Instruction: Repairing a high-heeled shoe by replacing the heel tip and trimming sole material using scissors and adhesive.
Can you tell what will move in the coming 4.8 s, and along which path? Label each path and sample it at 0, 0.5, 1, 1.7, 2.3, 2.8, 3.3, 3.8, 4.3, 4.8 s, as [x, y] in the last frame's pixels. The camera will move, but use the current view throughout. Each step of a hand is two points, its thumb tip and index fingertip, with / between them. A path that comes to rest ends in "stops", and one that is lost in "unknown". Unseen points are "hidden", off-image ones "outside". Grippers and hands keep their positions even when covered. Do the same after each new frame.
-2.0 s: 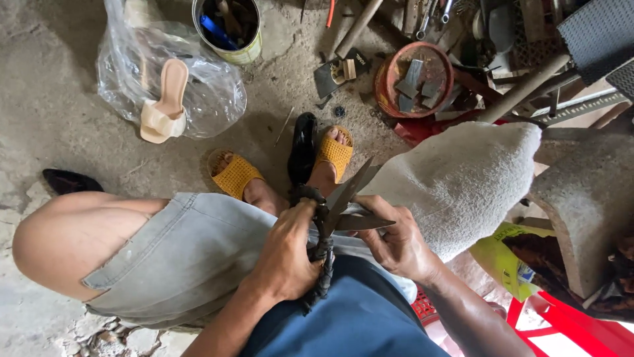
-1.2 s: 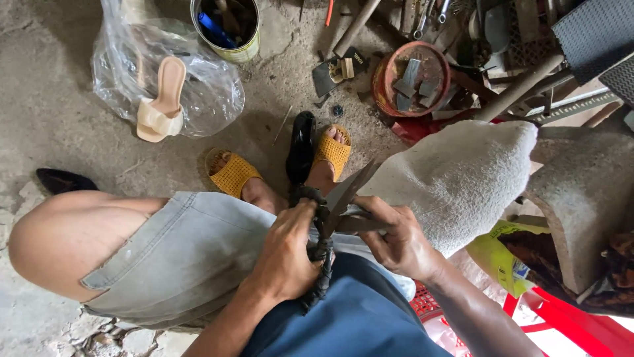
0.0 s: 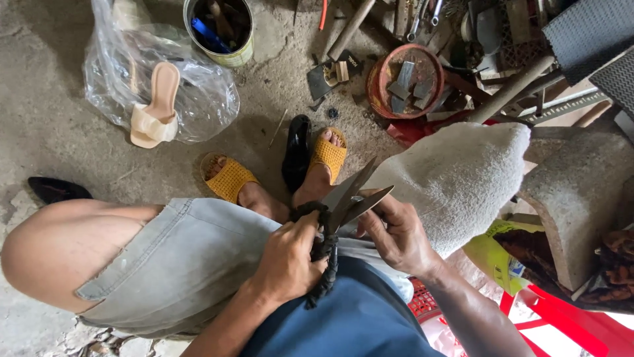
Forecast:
large scissors with black wrapped handles: [332, 223] [330, 223] [332, 220] [332, 222] [333, 224] [338, 215] [336, 222] [335, 220] [335, 206] [332, 210]
left hand: [322, 255]/[319, 216] [319, 254]/[317, 211] [318, 253]/[317, 211] [322, 257]/[322, 218] [319, 254]/[321, 232] [327, 255]/[323, 203] [323, 255]/[326, 222] [323, 255]/[320, 213] [319, 251]/[318, 206] [316, 245]/[317, 214]
right hand: [360, 217]/[351, 204] [357, 223]/[349, 207] [361, 215]/[350, 203] [358, 215]/[349, 200] [362, 214]/[354, 202] [368, 211]/[354, 197] [366, 210]/[354, 202] [360, 223]/[352, 220] [359, 203]/[349, 195] [360, 205]/[353, 203]

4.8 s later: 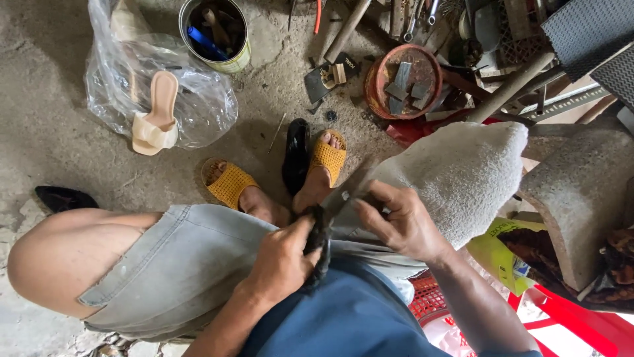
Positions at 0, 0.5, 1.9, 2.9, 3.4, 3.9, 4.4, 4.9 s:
large scissors with black wrapped handles: [325, 218] [268, 185] [248, 105] [249, 112] stops
glossy black high-heeled shoe: [295, 156] [295, 156] [295, 156] [295, 156] [295, 156] [294, 155] [208, 141] [262, 253]
small dark rubber heel piece: [355, 197] [379, 156] [379, 164] [520, 137] [484, 168] [484, 171] [492, 172] [329, 186]
left hand: [315, 251]/[315, 219] [284, 218]/[279, 191] [260, 120]/[253, 122] unknown
right hand: [355, 210]/[349, 208] [404, 153]/[367, 153] [389, 178]/[383, 173] [505, 149]/[533, 132] [484, 176]/[495, 165] [489, 178]/[495, 172] [493, 182]/[501, 173] [344, 198]/[334, 176]

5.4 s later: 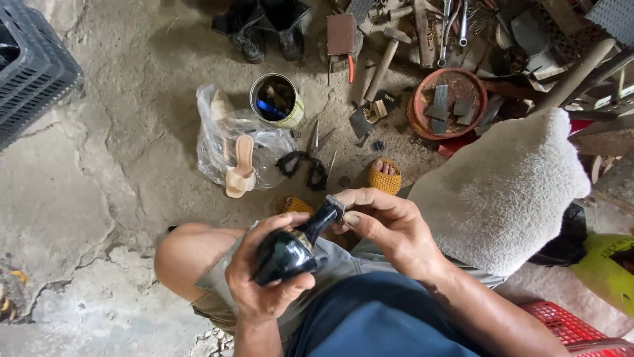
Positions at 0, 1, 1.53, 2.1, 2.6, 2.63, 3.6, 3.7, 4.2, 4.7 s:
glossy black high-heeled shoe: [290, 251] [345, 221] [371, 253] [383, 265] [388, 274] [388, 274] [360, 211] [358, 209] [359, 207] [273, 184]
small dark rubber heel piece: [336, 205] [359, 180] [378, 190] [376, 200] [384, 200] [384, 200] [359, 176] [359, 175] [360, 176] [359, 130]
left hand: [314, 281]/[283, 217] [348, 229]/[315, 180] [386, 280]/[362, 225] [379, 276]/[392, 247] [374, 277]/[402, 259] [374, 276]/[402, 259] [358, 230]/[320, 176] [356, 228]/[319, 176] [363, 229]/[325, 178] [297, 205]/[264, 160]
right hand: [350, 221]/[334, 203] [377, 194]/[361, 180] [401, 195]/[381, 192] [397, 206]/[383, 197] [407, 204]/[391, 196] [406, 205]/[391, 198] [373, 192]/[361, 178] [374, 192]/[362, 179] [375, 192]/[362, 181] [371, 125]/[360, 123]

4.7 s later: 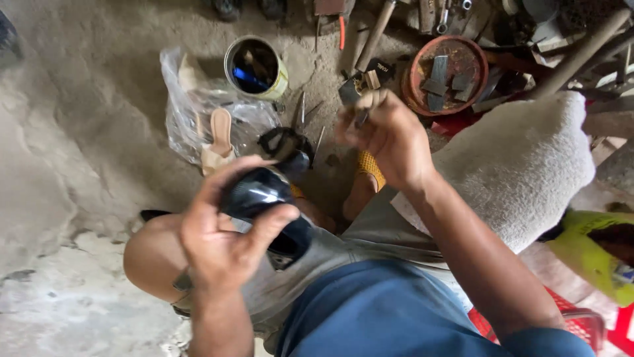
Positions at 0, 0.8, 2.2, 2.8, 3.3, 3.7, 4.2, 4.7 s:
glossy black high-heeled shoe: [266, 203] [183, 201] [320, 305] [316, 272] [343, 303] [380, 310] [326, 278] [338, 259]
small rounded gray rubber heel piece: [332, 161] [341, 166] [343, 180] [347, 182] [353, 184] [364, 195] [347, 188] [351, 177]
left hand: [293, 213]/[252, 162] [186, 199]/[160, 174] [365, 323]/[295, 234] [345, 268]/[286, 204] [393, 317]/[342, 248] [409, 304]/[402, 291] [366, 294]/[314, 221] [362, 258]/[315, 205]
right hand: [374, 112]/[361, 109] [340, 173]/[341, 156] [372, 200]/[360, 188] [369, 197]/[352, 182] [382, 213]/[358, 192] [388, 216]/[366, 203] [373, 203]/[348, 189] [349, 210]/[350, 184]

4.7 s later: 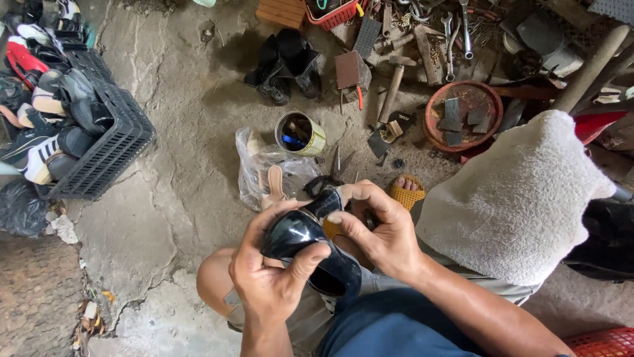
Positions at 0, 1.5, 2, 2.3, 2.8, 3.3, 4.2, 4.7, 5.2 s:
glossy black high-heeled shoe: [309, 246] [276, 267] [300, 261] [299, 259] [301, 233] [312, 207] [313, 208] [315, 221] [319, 240]
small rounded gray rubber heel piece: [339, 196] [331, 202] [330, 207] [330, 209] [328, 190] [330, 196] hidden hidden hidden
left hand: [328, 247]/[291, 206] [262, 268]/[259, 225] [325, 273]/[290, 223] [318, 263]/[291, 220] [310, 238]/[303, 202] [316, 222]/[313, 182] [310, 203]/[321, 189] unknown
right hand: [335, 221]/[333, 199] [350, 204]/[337, 197] [345, 215]/[333, 212] [346, 211]/[332, 209] [340, 205]/[337, 204] [340, 203]/[338, 202] [601, 53]/[558, 66] unknown

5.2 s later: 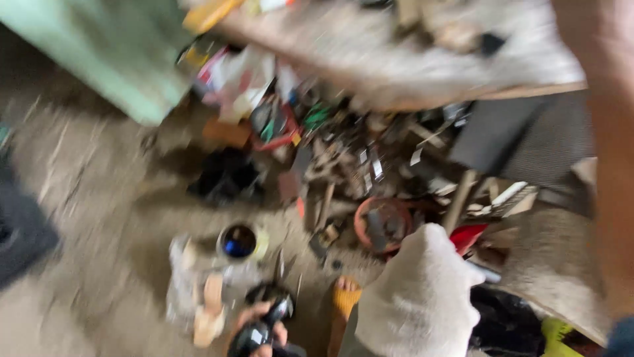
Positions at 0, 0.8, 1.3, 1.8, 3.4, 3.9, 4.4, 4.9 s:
glossy black high-heeled shoe: [258, 339] [251, 351] [227, 321] [228, 297] hidden hidden hidden hidden
small rounded gray rubber heel piece: hidden [291, 303] [542, 13] outside hidden hidden hidden hidden
left hand: [268, 353]/[264, 310] [263, 350]/[257, 311] [230, 323]/[226, 297] [203, 278]/[221, 274] outside [220, 291]/[194, 283] [170, 286]/[144, 278] outside
right hand: outside/[520, 15] [293, 288]/[276, 292] [539, 27]/[543, 3] [530, 6]/outside [546, 207]/[548, 196] [398, 261]/[401, 241] [430, 249]/[425, 232] [378, 259]/[370, 243]

